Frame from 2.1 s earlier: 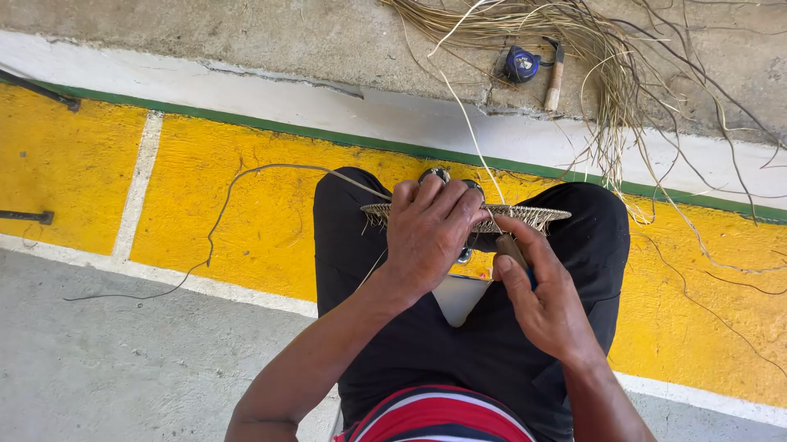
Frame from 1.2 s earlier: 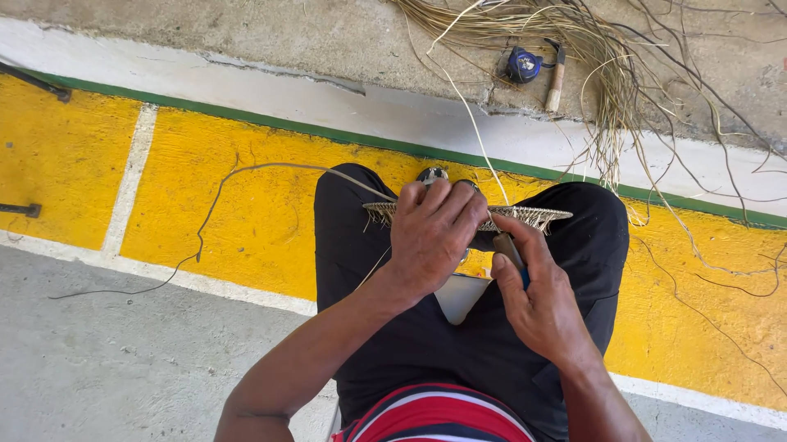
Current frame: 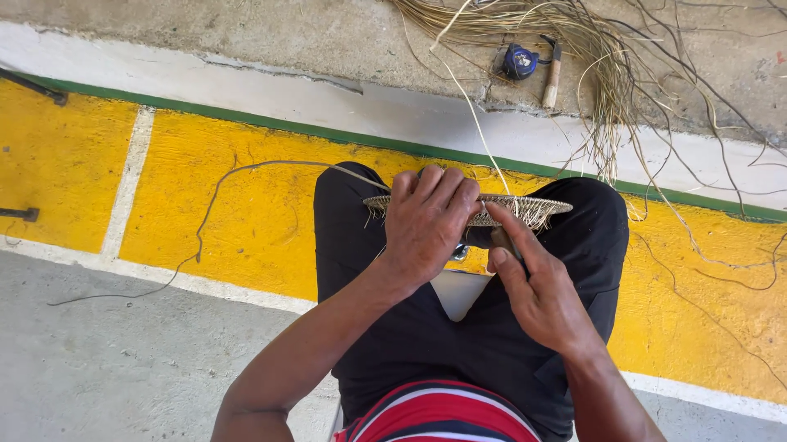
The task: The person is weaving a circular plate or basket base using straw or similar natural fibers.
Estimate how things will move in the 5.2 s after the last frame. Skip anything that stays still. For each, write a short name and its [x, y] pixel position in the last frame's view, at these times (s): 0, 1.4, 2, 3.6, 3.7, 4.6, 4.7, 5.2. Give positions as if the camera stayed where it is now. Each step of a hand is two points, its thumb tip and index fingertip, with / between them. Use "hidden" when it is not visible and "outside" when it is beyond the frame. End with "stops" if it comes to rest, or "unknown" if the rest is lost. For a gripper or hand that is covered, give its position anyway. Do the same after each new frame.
round woven straw base: [475, 210] [476, 211] [488, 232] [473, 199] [475, 198] [476, 208] [476, 209] [475, 201]
blue-handled awl: [505, 243] [496, 395] stops
pale straw weaving strand: [469, 106] [480, 117] [462, 124] hidden hidden [595, 236] [610, 246] [571, 307]
long dark vine strand: [226, 176] [248, 187] [245, 33] [216, 123] [228, 127] [219, 130] [223, 131] [220, 143]
left hand: [480, 206]/[472, 189] [472, 245]/[476, 227] [472, 216]/[470, 210] [489, 168]/[509, 155] [491, 171]/[510, 155] [487, 178]/[508, 159] [487, 177]/[510, 156] [488, 184]/[517, 160]
right hand: [496, 253]/[494, 206] [519, 245]/[519, 225] [515, 238]/[506, 227] unknown

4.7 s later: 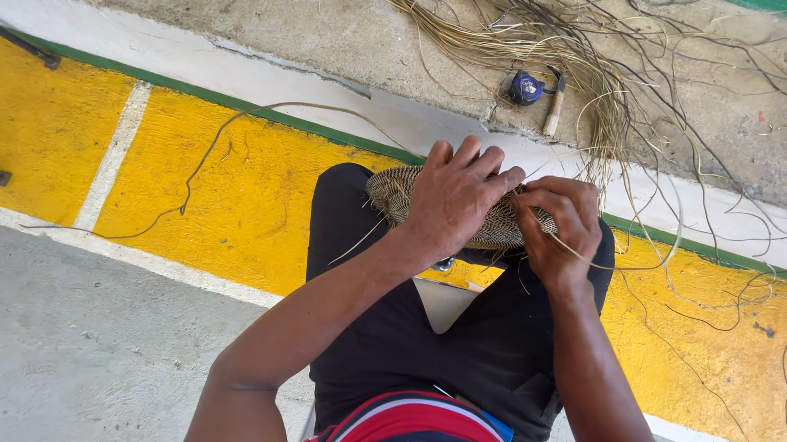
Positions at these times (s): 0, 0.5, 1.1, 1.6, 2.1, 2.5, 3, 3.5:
round woven straw base: [480, 221] [480, 213] [493, 218] [495, 216] [480, 217] stops
pale straw weaving strand: [615, 268] [563, 324] [560, 56] [511, 133] [573, 84] [607, 75] [611, 260] [595, 258]
long dark vine strand: [236, 115] [234, 127] [252, 120] [245, 113] [220, 132] [229, 129] [232, 122] [239, 118]
left hand: [494, 191]/[518, 173] [495, 197]/[525, 177] [503, 201]/[527, 181] [497, 197]/[509, 179] [489, 188]/[500, 172] [490, 190]/[510, 174] stops
right hand: [517, 201]/[527, 199] [519, 174]/[508, 170] [518, 160]/[511, 151] [538, 21]/[537, 35] outside [610, 182]/[662, 162] [522, 210]/[532, 207] [506, 201]/[512, 192]

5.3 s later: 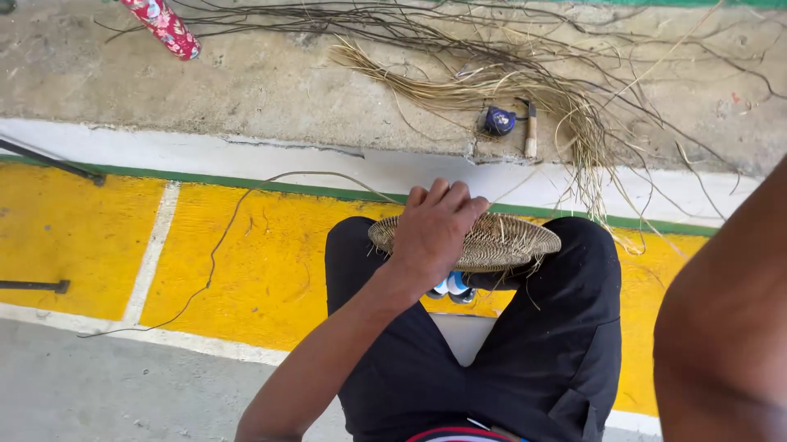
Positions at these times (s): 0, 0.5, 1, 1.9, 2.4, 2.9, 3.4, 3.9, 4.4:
pale straw weaving strand: [603, 104] [587, 252] [586, 270] [521, 276] [480, 152] [512, 154] [558, 157] [572, 216] [558, 277]
long dark vine strand: [252, 189] [254, 191] [253, 194] [275, 192] [293, 193] [280, 202] [275, 202] [272, 207] [272, 209]
right hand: [711, 76]/[715, 91] [498, 230]/[504, 224] [491, 230]/[490, 220] [486, 193]/[475, 192] outside unknown

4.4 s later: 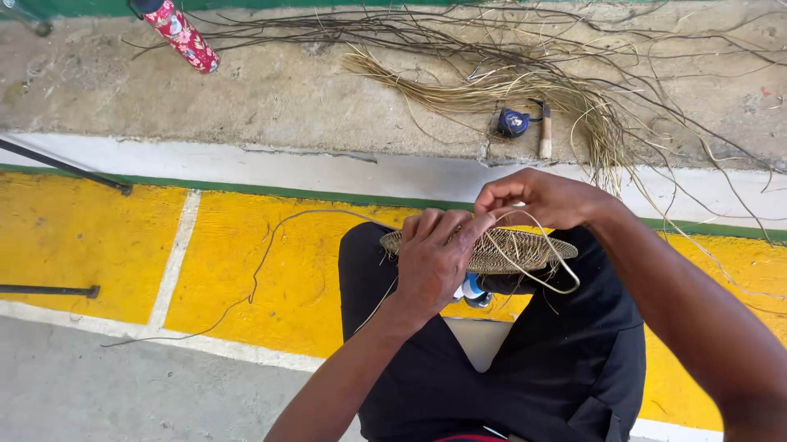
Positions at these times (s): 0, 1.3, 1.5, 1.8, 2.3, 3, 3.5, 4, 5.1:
round woven straw base: [480, 252] [491, 271] [493, 264] [492, 260] [496, 252] [500, 249] [507, 248] [498, 246] [488, 250]
pale straw weaving strand: [568, 285] [595, 356] [596, 329] [591, 296] [584, 268] [520, 159] [519, 172] hidden [593, 213]
long dark vine strand: [280, 223] [326, 236] [311, 234] [325, 204] [302, 191] [310, 196] [308, 184] [300, 198] [289, 194]
left hand: [475, 238]/[492, 212] [488, 309]/[489, 293] [501, 287]/[494, 273] [495, 250]/[489, 239] [508, 232]/[514, 220] [507, 239]/[523, 227] [507, 235]/[526, 226] [500, 229]/[514, 213] [501, 234]/[513, 213]
right hand: [494, 221]/[475, 213] [542, 315]/[540, 304] [541, 288]/[537, 274] [537, 260]/[530, 249] [533, 239]/[529, 226] [559, 222]/[550, 208] outside/[539, 23] unknown

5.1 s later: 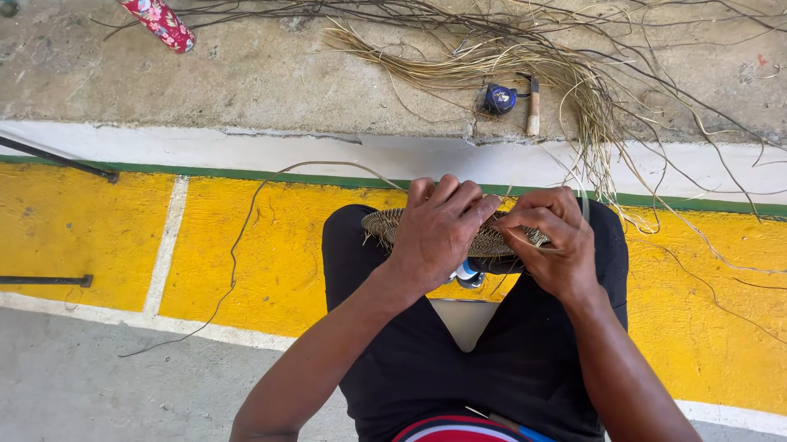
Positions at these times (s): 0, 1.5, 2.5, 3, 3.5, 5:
pale straw weaving strand: [578, 196] [505, 190] [557, 190] [563, 238] [501, 177] [539, 158]
long dark vine strand: [261, 188] [295, 199] [289, 214] [282, 209] [288, 205] [277, 215]
right hand: [501, 226]/[508, 217] outside [515, 239]/[519, 233] [504, 234]/[500, 223] [513, 136]/[504, 147] [511, 239]/[519, 232]

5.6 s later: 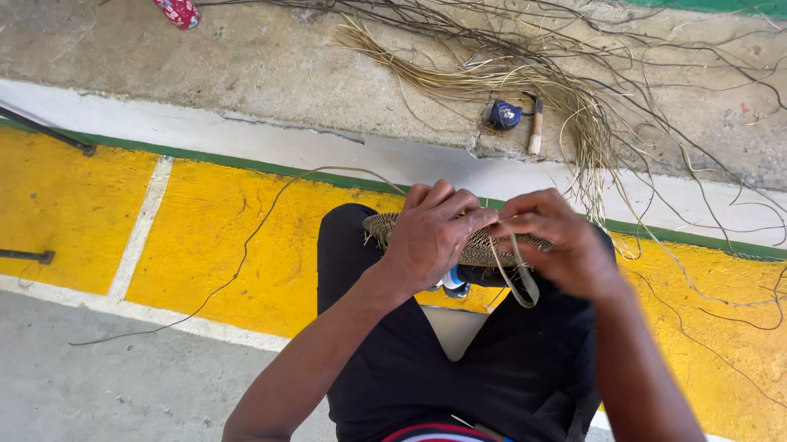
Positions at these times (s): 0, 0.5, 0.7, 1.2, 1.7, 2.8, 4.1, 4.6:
round woven straw base: [467, 244] [475, 241] [476, 243] [487, 246] [479, 241] [467, 244] [479, 244] [486, 237]
pale straw weaving strand: [526, 295] [520, 159] [523, 287] [513, 189] [526, 207] [576, 214] [494, 150] [498, 190]
long dark vine strand: [279, 194] [290, 195] [295, 194] [310, 205] [295, 201] [306, 215] [308, 206] [333, 213]
right hand: [508, 235]/[505, 219] [545, 112]/[541, 117] [513, 205]/[500, 190] [556, 64]/[543, 72] [742, 219]/[726, 184] [496, 241]/[498, 233] [507, 191]/[495, 184] [512, 33]/[510, 37]

